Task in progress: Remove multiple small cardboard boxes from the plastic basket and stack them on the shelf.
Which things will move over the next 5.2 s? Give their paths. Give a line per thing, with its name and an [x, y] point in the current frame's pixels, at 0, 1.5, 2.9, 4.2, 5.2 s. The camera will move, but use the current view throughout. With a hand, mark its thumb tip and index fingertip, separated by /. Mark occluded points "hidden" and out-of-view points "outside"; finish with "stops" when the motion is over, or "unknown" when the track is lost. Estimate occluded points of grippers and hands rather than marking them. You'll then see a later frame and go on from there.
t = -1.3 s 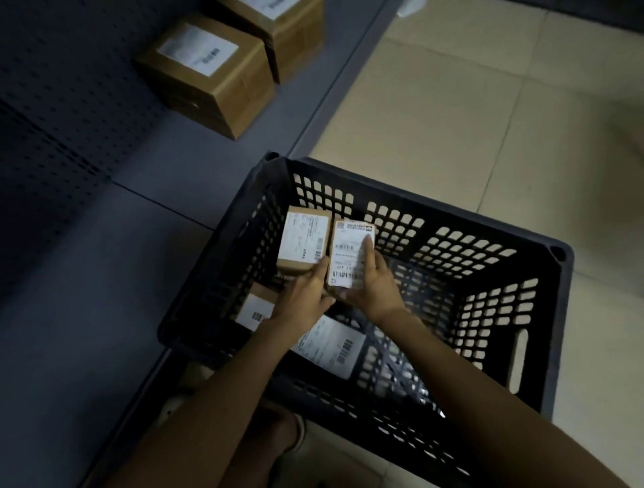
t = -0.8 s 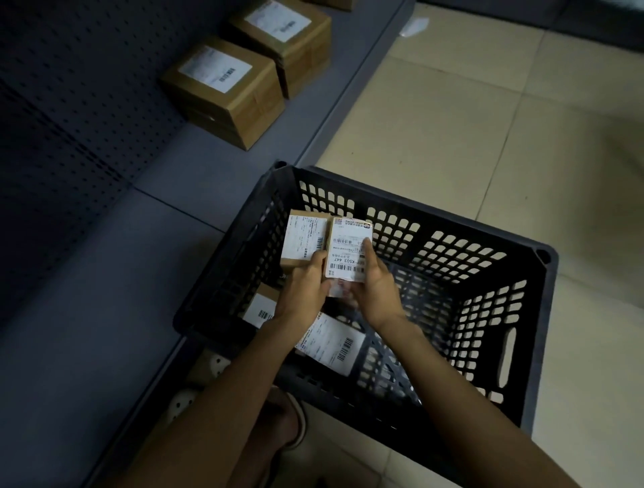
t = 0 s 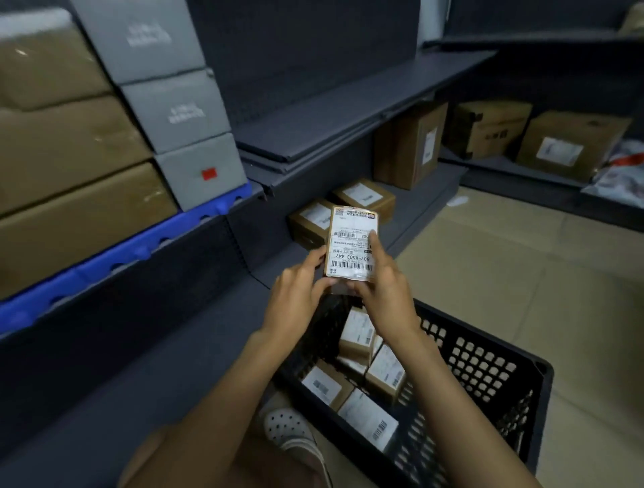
small cardboard box with red-lettered white tape: [351, 249] outside outside outside outside
left hand: [333, 280]/[327, 242] outside outside outside [317, 332]/[321, 309]
right hand: [354, 282]/[376, 228] outside outside [106, 114]/[88, 80] [355, 332]/[351, 320]

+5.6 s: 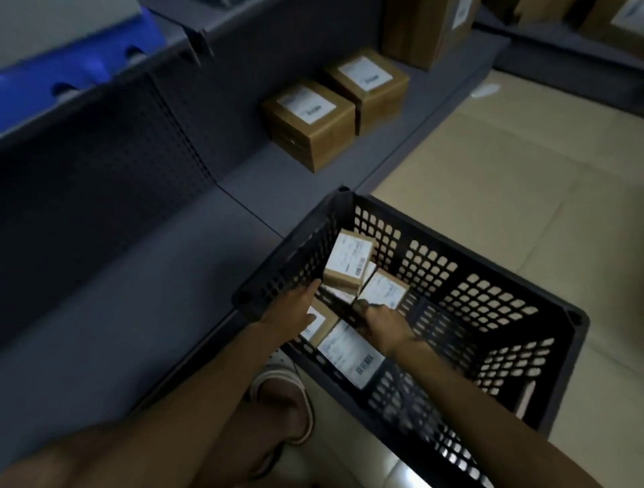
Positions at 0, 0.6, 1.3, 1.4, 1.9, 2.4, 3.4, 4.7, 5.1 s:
small brown box with white shipping label: [348, 260] [349, 257] [355, 251] [355, 241] [303, 130] outside hidden hidden hidden
left hand: [315, 312]/[316, 274] [333, 295]/[323, 256] [335, 274]/[332, 234] [333, 263]/[329, 223] [264, 194]/[231, 106] unknown
right hand: [360, 325]/[359, 306] [351, 292]/[363, 272] [349, 281]/[364, 276] [349, 272]/[364, 265] [302, 202]/[327, 168] outside unknown

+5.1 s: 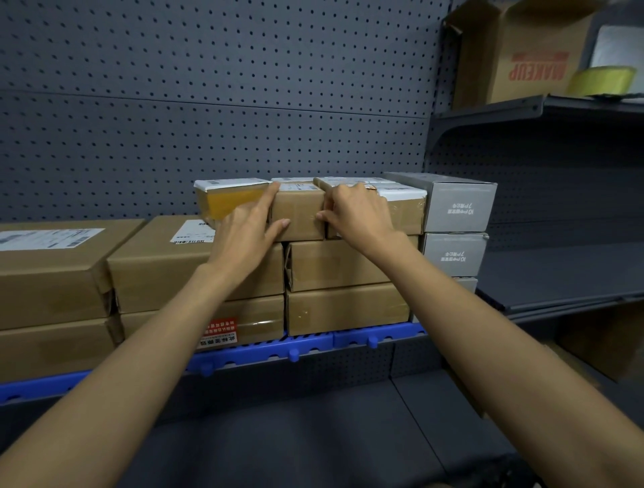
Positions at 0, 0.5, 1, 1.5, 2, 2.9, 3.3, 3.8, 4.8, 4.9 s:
small cardboard box with all-white label top: outside outside outside outside outside outside outside outside [518, 387] [507, 361]
left hand: [288, 219]/[274, 179] [288, 243]/[289, 199] [402, 320]/[411, 285] [492, 449]/[500, 416] outside outside outside outside [484, 391]/[479, 359] [472, 368]/[470, 338]
right hand: [319, 210]/[328, 204] [359, 243]/[362, 236] [460, 332]/[458, 322] [546, 476]/[548, 468] outside outside outside outside [527, 403]/[550, 371] [518, 379]/[542, 346]

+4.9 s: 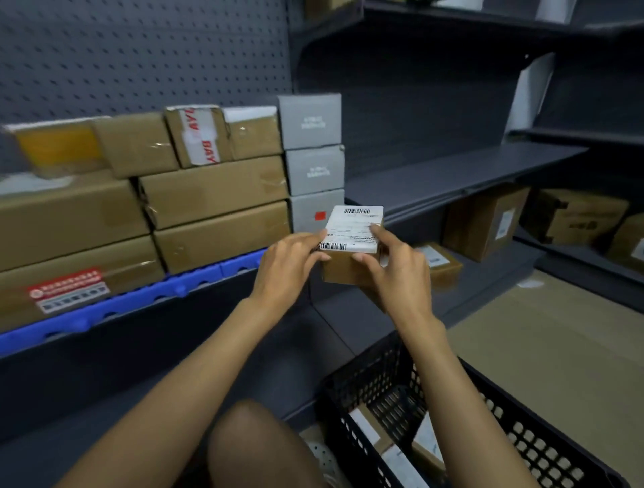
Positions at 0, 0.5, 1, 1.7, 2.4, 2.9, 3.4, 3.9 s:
small cardboard box with all-white label top: [351, 242] [226, 115] outside [12, 159] [31, 155] [46, 153] stops
left hand: [325, 254]/[323, 231] [188, 149]/[177, 96] outside outside outside [13, 140]/outside [2, 135]/outside [21, 143]/outside
right hand: [356, 252]/[373, 223] [242, 142]/[265, 86] outside/[8, 40] [20, 146]/[45, 114] [65, 131]/[64, 118] [81, 133]/[77, 117] [84, 133]/[80, 121] [77, 129]/[67, 115]

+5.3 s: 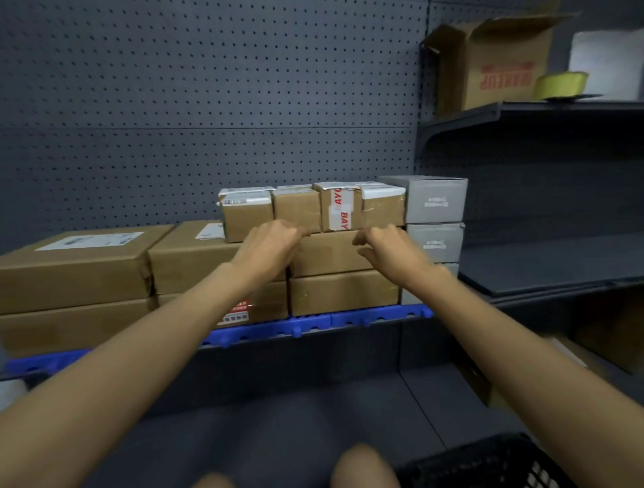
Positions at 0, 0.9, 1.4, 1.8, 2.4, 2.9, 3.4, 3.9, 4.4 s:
small cardboard box with wraparound barcode label: hidden outside outside outside outside outside [512, 408] [484, 289] [378, 185]
left hand: [298, 241]/[310, 227] [495, 464]/[503, 449] outside outside outside outside/[490, 471] [488, 414]/[497, 373] [451, 300]/[460, 257] [348, 208]/[350, 152]
right hand: [359, 249]/[355, 240] outside outside outside outside outside [511, 446]/[544, 395] [478, 321]/[519, 268] [383, 222]/[422, 154]

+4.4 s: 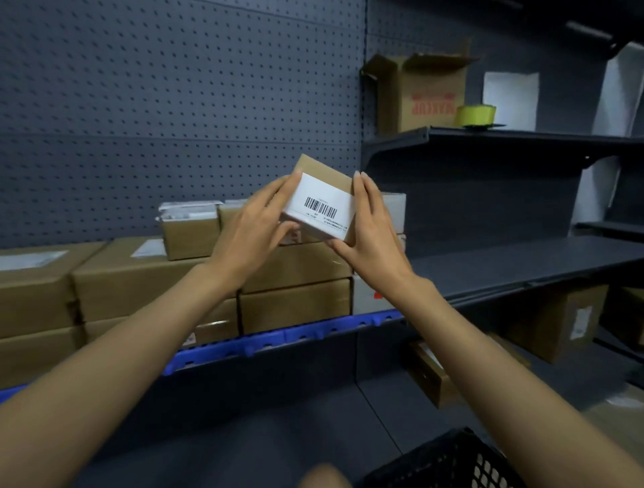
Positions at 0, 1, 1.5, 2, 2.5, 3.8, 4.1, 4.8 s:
small cardboard box with wraparound barcode label: [321, 200] [75, 177] [87, 215] [102, 226] [111, 225] [125, 222] hidden hidden
left hand: [295, 222]/[294, 168] [68, 187]/[38, 144] [81, 213]/[64, 188] [97, 228]/[91, 201] [104, 226]/[96, 200] [338, 217]/[344, 192] [419, 284]/[429, 258] [458, 469]/[471, 445]
right hand: [329, 235]/[361, 172] [115, 197]/[114, 144] [124, 220]/[118, 204] [137, 215]/[132, 208] [149, 212]/[142, 211] [380, 220]/[376, 201] [447, 280]/[442, 261] outside/[482, 483]

